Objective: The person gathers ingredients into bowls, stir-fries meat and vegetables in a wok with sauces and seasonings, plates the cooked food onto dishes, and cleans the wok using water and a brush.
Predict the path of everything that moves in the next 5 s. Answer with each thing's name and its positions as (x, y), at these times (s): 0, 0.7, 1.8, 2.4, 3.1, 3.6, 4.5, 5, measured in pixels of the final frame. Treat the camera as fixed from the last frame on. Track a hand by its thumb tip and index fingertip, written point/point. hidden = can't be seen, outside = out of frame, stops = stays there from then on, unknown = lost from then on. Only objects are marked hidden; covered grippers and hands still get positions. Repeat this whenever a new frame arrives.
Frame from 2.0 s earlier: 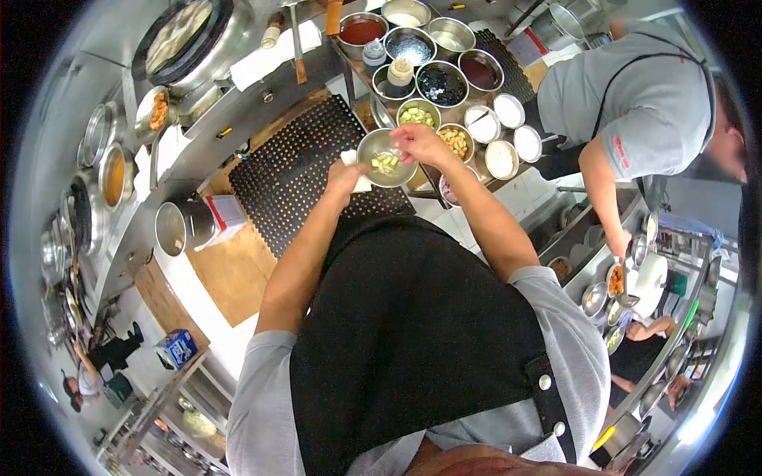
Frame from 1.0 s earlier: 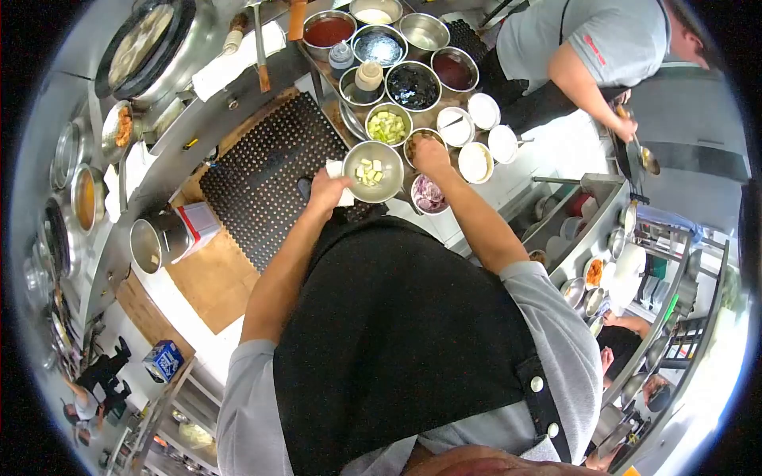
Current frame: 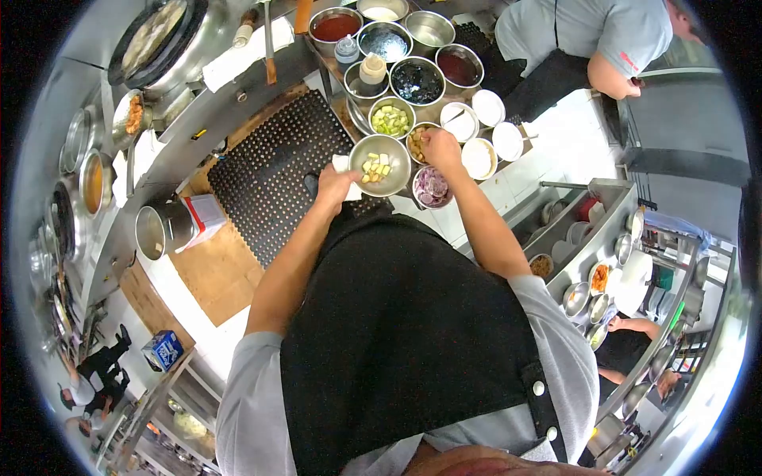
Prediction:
small steel mixing bowl: (380, 164) (376, 165) (366, 164) (398, 149) (418, 131) (444, 158) (437, 157) (459, 155)
folded white cloth: (345, 174) (344, 167) (332, 182) (364, 166) (382, 140) (408, 160) (399, 163) (425, 155)
small metal spoon: (455, 117) (455, 117) (483, 130) (481, 128) (501, 134) (534, 157) (526, 149) (529, 165)
left hand: (358, 170)/(349, 163) (355, 168)/(354, 162) (346, 178)/(342, 164) (379, 162)/(371, 147) (398, 137)/(391, 125) (424, 160)/(419, 147) (416, 162)/(410, 148) (440, 156)/(432, 141)
right hand: (425, 139)/(423, 136) (392, 159)/(391, 158) (500, 128)/(493, 131) (493, 132)/(488, 129) (517, 145)/(508, 141) (541, 169)/(537, 165) (538, 160)/(532, 157) (538, 177)/(531, 172)

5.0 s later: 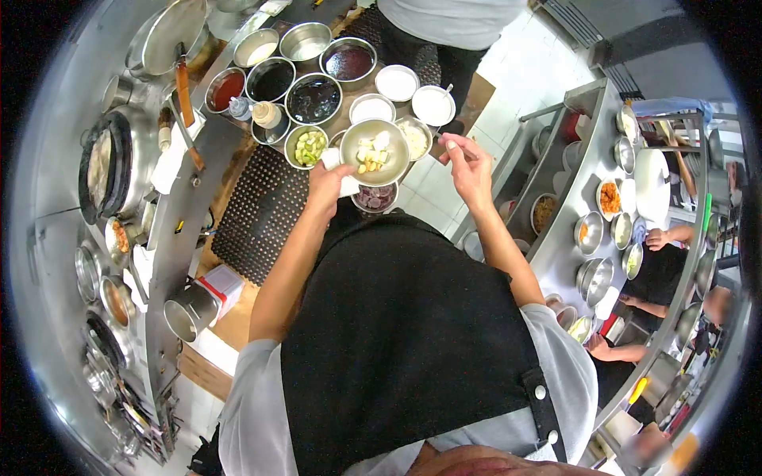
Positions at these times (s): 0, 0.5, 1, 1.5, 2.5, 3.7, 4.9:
small steel mixing bowl: (374, 152) (343, 185) (349, 181) (353, 180) (374, 171) (233, 225) (175, 179)
folded white cloth: (339, 170) (312, 210) (317, 205) (321, 203) (338, 189) (217, 251) (164, 200)
small metal spoon: (429, 133) (436, 150) (436, 147) (432, 149) (435, 138) hidden hidden
left hand: (351, 165)/(343, 152) (325, 202)/(315, 190) (329, 198)/(321, 186) (332, 195)/(325, 183) (350, 185)/(340, 169) (222, 245)/(220, 234) (167, 197)/(162, 191)
right hand: (455, 137)/(447, 133) (460, 151)/(455, 150) (460, 148)/(455, 148) (451, 148)/(447, 146) (462, 148)/(454, 145) (278, 126)/(297, 100) (198, 195)/(195, 172)

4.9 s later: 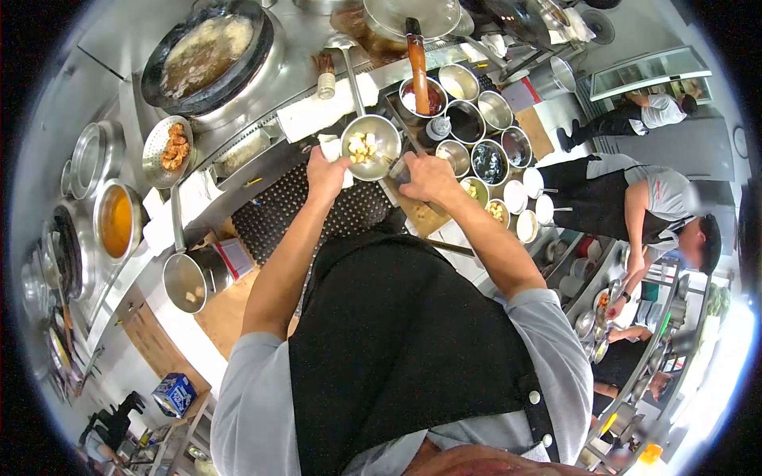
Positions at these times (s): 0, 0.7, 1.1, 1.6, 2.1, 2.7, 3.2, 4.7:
small steel mixing bowl: (370, 146) (345, 173) (333, 179) (344, 178) (358, 156) (378, 129) (354, 124) (375, 165)
folded white cloth: (333, 155) (332, 187) (324, 196) (342, 194) (345, 184) (343, 159) (319, 156) (336, 184)
gray sauce bottle: (438, 127) (438, 127) (440, 134) (443, 146) (447, 163) (386, 173) (381, 179) (412, 186)
left hand: (347, 156)/(334, 144) (349, 183)/(343, 169) (340, 191)/(335, 181) (358, 187)/(352, 178) (360, 176)/(360, 170) (361, 150)/(370, 147) (339, 149)/(321, 139) (354, 185)/(337, 174)
right hand: (406, 185)/(413, 162) (457, 150)/(477, 141) (446, 134)/(450, 117) (438, 129)/(436, 125) (457, 175)/(462, 156) (384, 193)/(399, 140) (375, 203)/(385, 153) (407, 204)/(416, 166)

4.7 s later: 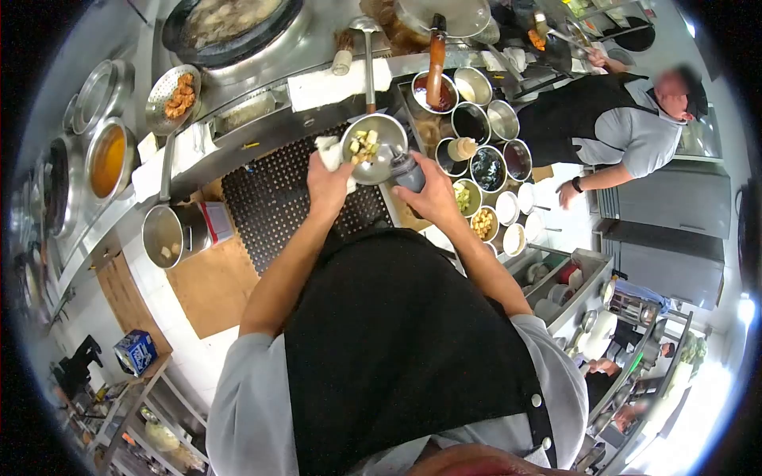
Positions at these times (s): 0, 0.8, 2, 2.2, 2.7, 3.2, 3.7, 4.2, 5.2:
small steel mixing bowl: (374, 149) (351, 178) (410, 454) stops
folded white cloth: (332, 156) (314, 188) (319, 305) (271, 279) (220, 174) (435, 69) (293, 52) (139, 58) (166, 69)
gray sauce bottle: (407, 173) (443, 127) stops
long steel ladle: (369, 65) (369, 65) (369, 65) (369, 65) (369, 73) (373, 46) (383, 56) outside (273, 9)
mesh strainer with wooden handle: (443, 13) (443, 13) (443, 13) (443, 13) (443, 13) (445, 2) outside outside (220, 6)
left hand: (350, 160)/(334, 147) (332, 190)/(331, 172) (331, 315)/(336, 305) (283, 284)/(286, 273) (220, 152)/(245, 156) (444, 54)/(452, 61) (313, 44)/(313, 42) (137, 64)/(136, 56) (173, 60)/(179, 60)
right hand: (400, 188)/(416, 152) (402, 178)/(408, 179) (381, 424)/(377, 415) (397, 334)/(395, 330) (358, 117)/(378, 108) (350, 99)/(360, 93) (377, 114)/(380, 116) outside (253, 37)/(265, 21)

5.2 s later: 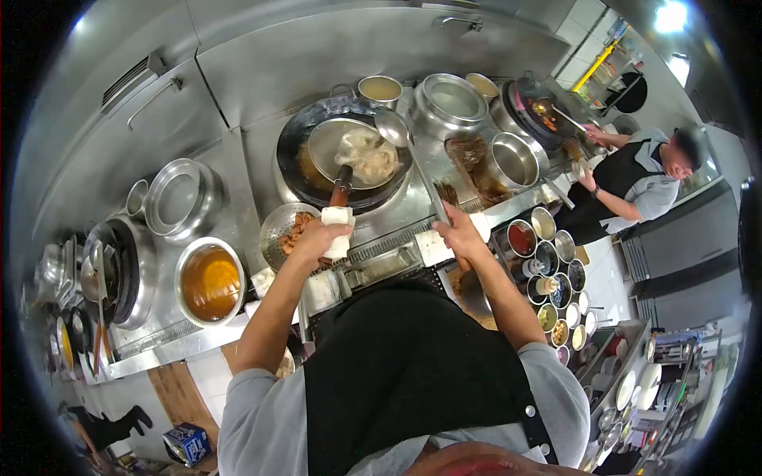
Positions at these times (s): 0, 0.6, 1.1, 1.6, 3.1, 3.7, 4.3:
folded white cloth: (337, 230) (338, 241) (361, 235) (379, 241) (319, 238) (464, 203) (524, 239)
long steel ladle: (425, 182) (418, 178) (440, 174) (471, 140) (410, 141) (563, 208) outside
mesh strainer with wooden handle: (352, 154) (362, 137) (371, 109) (375, 147) (326, 147) (487, 138) (525, 164)
left hand: (349, 224)/(349, 223) (352, 237)/(353, 232) (375, 234)/(368, 221) (390, 234)/(383, 227) (331, 238)/(328, 231) (474, 207)/(474, 203) (539, 235)/(537, 235)
right hand: (435, 223)/(434, 202) (445, 216)/(448, 183) (429, 221)/(428, 206) (452, 180)/(440, 178) (423, 195)/(407, 193) (528, 287)/(525, 271) outside

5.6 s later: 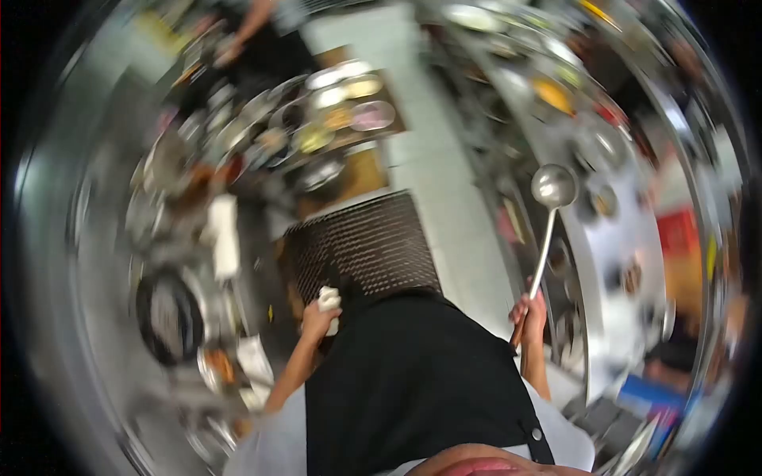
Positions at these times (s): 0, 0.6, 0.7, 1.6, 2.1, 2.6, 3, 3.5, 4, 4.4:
folded white cloth: (329, 307) (223, 352) (199, 347) (183, 344) (171, 324) (164, 251) (167, 210) (165, 197) (160, 199) (155, 200)
long steel ladle: (544, 250) (185, 235) (192, 228) (124, 275) (139, 219) (146, 129) (169, 94) (175, 88) (172, 93) (162, 98)
large black wok: (170, 314) (170, 314) (170, 314) (166, 321) (167, 269) (169, 188) (179, 151) (185, 147) (181, 144) (172, 149)
left hand: (338, 309)/(331, 298) (211, 346)/(217, 340) (188, 351)/(194, 339) (178, 340)/(178, 339) (168, 316)/(167, 317) (161, 242)/(162, 243) (163, 200)/(164, 204) (162, 188)/(164, 191) (156, 192)/(159, 192) (153, 192)/(154, 192)
right hand: (525, 295)/(527, 276) (216, 241)/(204, 227) (219, 233)/(208, 221) (131, 263)/(127, 265) (147, 204)/(143, 195) (165, 121)/(159, 119) (187, 83)/(182, 85) (194, 78)/(190, 81) (188, 83)/(185, 83) (173, 91)/(172, 89)

